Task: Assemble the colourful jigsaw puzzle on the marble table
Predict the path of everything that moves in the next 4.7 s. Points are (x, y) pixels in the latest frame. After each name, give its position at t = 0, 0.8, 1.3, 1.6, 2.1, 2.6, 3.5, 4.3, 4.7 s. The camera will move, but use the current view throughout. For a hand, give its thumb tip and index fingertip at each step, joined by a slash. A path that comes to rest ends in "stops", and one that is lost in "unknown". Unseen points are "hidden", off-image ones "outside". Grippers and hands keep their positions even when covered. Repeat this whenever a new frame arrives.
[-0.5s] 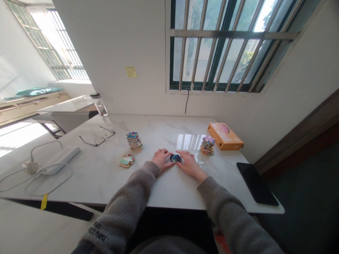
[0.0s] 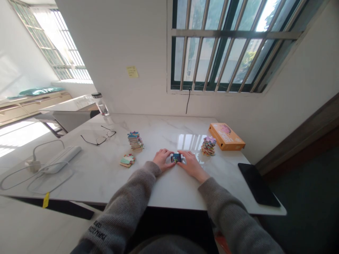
blue jigsaw piece: (177, 157) (187, 150) stops
turquoise patterned jigsaw piece: hidden (178, 160) (178, 160) (177, 160) (175, 158) (175, 163) (160, 162) (165, 161) (164, 162)
green and yellow jigsaw piece: hidden hidden hidden hidden hidden (178, 157) (175, 160) (175, 159) (173, 162)
left hand: (174, 163)/(174, 154) (175, 163)/(178, 159) (174, 163)/(176, 158) (174, 163)/(175, 159) (173, 163)/(174, 157) (175, 167)/(179, 161) (159, 166)/(161, 163) (171, 163)/(171, 155) (172, 166)/(174, 158)
right hand: (179, 162)/(177, 152) (189, 152)/(187, 149) (186, 154)/(183, 150) (179, 164)/(177, 159) (179, 161)/(177, 156) (179, 157)/(176, 153) (178, 163)/(175, 158) (175, 164)/(174, 155) (176, 160)/(174, 152)

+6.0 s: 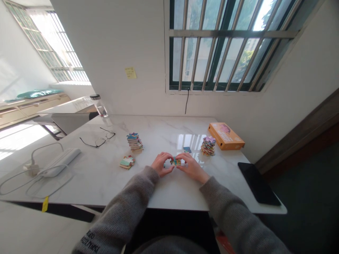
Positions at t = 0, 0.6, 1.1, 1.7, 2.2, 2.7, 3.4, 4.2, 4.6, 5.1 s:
dark navy jigsaw piece: hidden (175, 161) (175, 161) (169, 154) (161, 149) (162, 147) stops
turquoise patterned jigsaw piece: (167, 164) (165, 164) (163, 162) (161, 164) (163, 165) (165, 167) (166, 163) (158, 168) stops
green and yellow jigsaw piece: (176, 162) (193, 171) (193, 171) hidden hidden (193, 174) (191, 171) (191, 168) stops
left hand: (173, 166)/(174, 161) (169, 164)/(171, 160) (166, 161)/(168, 159) (162, 166)/(163, 162) (164, 166)/(166, 161) (168, 160)/(168, 152) (166, 161)/(168, 155) (153, 171)/(159, 168) (153, 171)/(158, 165) (152, 161)/(156, 153)
right hand: (177, 166)/(175, 159) (196, 176)/(195, 173) (192, 168)/(190, 168) (173, 166)/(168, 161) (167, 159)/(161, 154) (186, 159)/(182, 155) (189, 160)/(186, 154) (193, 172)/(191, 169) (194, 171)/(192, 167) (195, 171)/(193, 166)

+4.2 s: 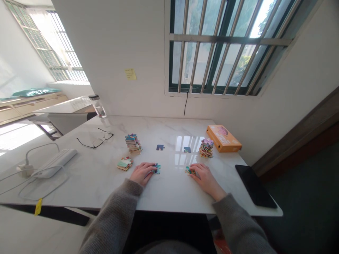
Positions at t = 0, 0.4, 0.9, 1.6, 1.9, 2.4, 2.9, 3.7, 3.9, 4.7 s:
bunch of orange-backed jigsaw pieces: (131, 138) (131, 138) (131, 138) (132, 138) (131, 137) (141, 138) (173, 159) (175, 155) (176, 157) (177, 158)
left hand: (151, 172)/(157, 170) (151, 172)/(156, 166) (150, 162)/(154, 154) (132, 147)/(136, 138) (131, 146)/(134, 137) (140, 144)/(145, 136) (174, 167)/(176, 157) (175, 158)/(174, 149) stops
right hand: (191, 174)/(189, 171) (192, 173)/(189, 169) (192, 172)/(191, 167) (192, 172)/(190, 165) (193, 172)/(191, 164) (193, 172)/(190, 164) (191, 169)/(186, 159) (178, 161)/(178, 155) (178, 159)/(177, 154) (179, 162)/(179, 152)

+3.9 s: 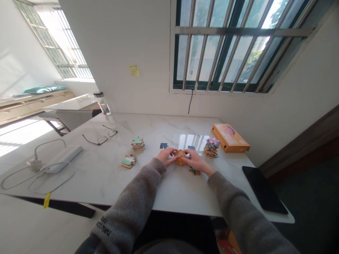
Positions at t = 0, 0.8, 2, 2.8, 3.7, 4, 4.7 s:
bunch of orange-backed jigsaw pieces: (181, 157) (181, 158) (183, 163) (184, 167) stops
mint jigsaw pieces with dark green backs: (138, 140) (138, 140) (137, 142) (172, 154) (181, 157) (177, 159) (133, 142)
left hand: (178, 157)/(178, 152) (177, 156)/(177, 149) (136, 147)/(134, 144) (177, 162)/(167, 157) (182, 160)/(176, 160) (180, 162)/(176, 161) (134, 142)/(136, 140)
right hand: (182, 158)/(181, 154) (183, 161)/(183, 151) (186, 161)/(186, 148) (186, 158)/(182, 150) (184, 157)/(184, 155) (184, 158)/(181, 157) (185, 160)/(181, 158)

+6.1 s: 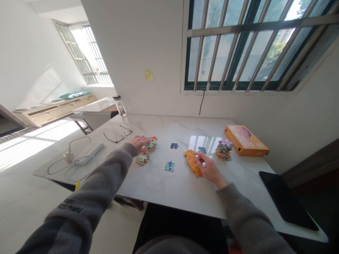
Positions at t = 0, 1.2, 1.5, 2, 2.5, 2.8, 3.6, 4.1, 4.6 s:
bunch of orange-backed jigsaw pieces: (193, 163) (193, 163) (193, 163) (193, 163) (193, 163) (193, 163) (197, 156) (197, 152) (195, 152)
mint jigsaw pieces with dark green backs: (151, 144) (150, 142) (151, 141) (144, 135) (151, 142) stops
left hand: (147, 147)/(149, 145) (146, 145)/(148, 144) (146, 145)/(147, 144) (143, 136)/(142, 136) (149, 145)/(149, 144) (170, 151)/(170, 149) (198, 169)/(196, 149) (196, 164)/(194, 149) (192, 162)/(191, 147)
right hand: (197, 159)/(193, 155) (155, 146)/(149, 137) (152, 148)/(150, 137) (157, 145)/(154, 135) (187, 147)/(182, 142) (195, 161)/(190, 150) (197, 167)/(195, 149) (193, 160)/(191, 148) (193, 160)/(191, 152)

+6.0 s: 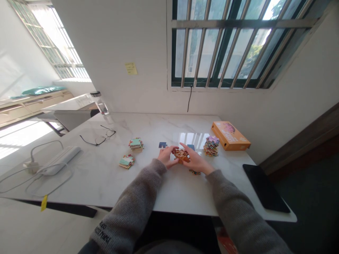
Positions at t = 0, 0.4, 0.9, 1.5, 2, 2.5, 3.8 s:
bunch of orange-backed jigsaw pieces: (181, 155) (179, 157) (180, 157) (181, 157) (181, 158) (180, 159) (180, 179)
left hand: (178, 160)/(178, 149) (176, 163)/(176, 153) (179, 165)/(178, 153) (177, 163)/(179, 153) (175, 163)/(176, 156) (174, 162)/(175, 156) (170, 173)/(176, 166)
right hand: (182, 161)/(179, 144) (181, 161)/(176, 149) (183, 164)/(178, 146) (183, 162)/(179, 146) (184, 163)/(177, 151) (183, 164)/(176, 150) (182, 173)/(177, 164)

